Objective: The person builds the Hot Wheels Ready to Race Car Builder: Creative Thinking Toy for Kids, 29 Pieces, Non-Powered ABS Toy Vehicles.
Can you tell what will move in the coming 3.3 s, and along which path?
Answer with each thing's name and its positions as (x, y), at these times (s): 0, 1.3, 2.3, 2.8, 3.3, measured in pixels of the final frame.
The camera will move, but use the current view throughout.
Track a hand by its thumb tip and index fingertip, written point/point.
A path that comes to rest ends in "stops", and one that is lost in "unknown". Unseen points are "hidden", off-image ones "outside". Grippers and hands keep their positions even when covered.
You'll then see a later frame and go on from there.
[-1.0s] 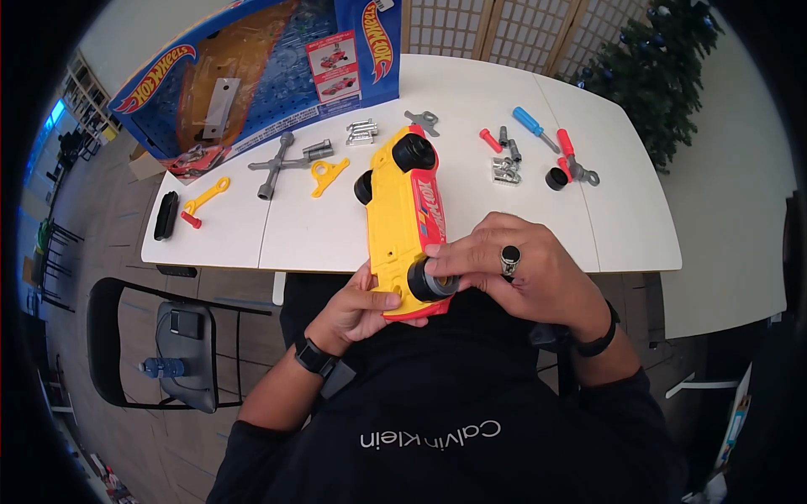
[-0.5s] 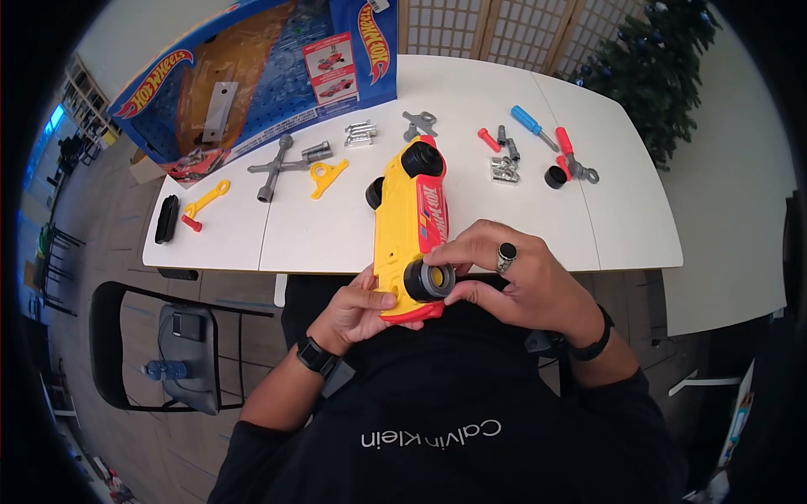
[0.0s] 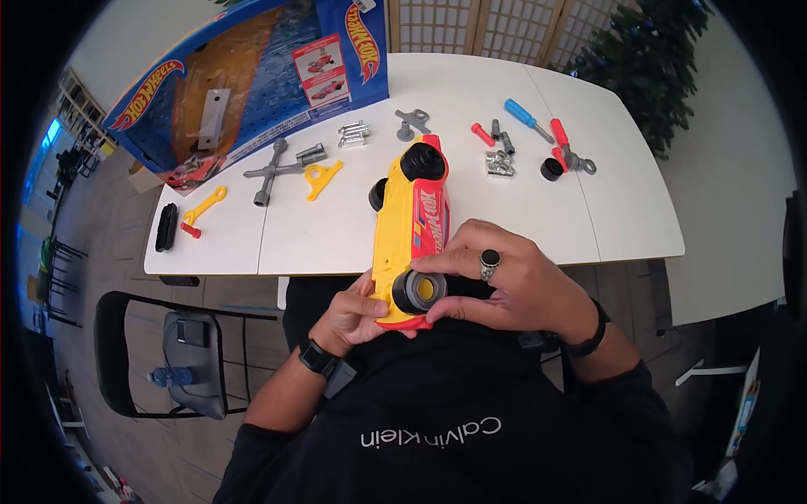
yellow and red toy car: (411, 234) (407, 208) (372, 197) (441, 212) (427, 219)
black toy tire: (414, 291) (490, 185) (536, 178) stops
gray wheel rim ring: (425, 289) hidden (560, 189) (569, 193) (569, 193)
left hand: (378, 306)/(417, 259) (384, 260)/(406, 216) (326, 270)/(365, 217) (431, 299)/(414, 205) (420, 261)/(413, 207)
right hand: (437, 308)/(417, 261) (495, 205)/(487, 173) (552, 188)/(564, 174) (502, 164)/(499, 201) (454, 180)/(460, 159)

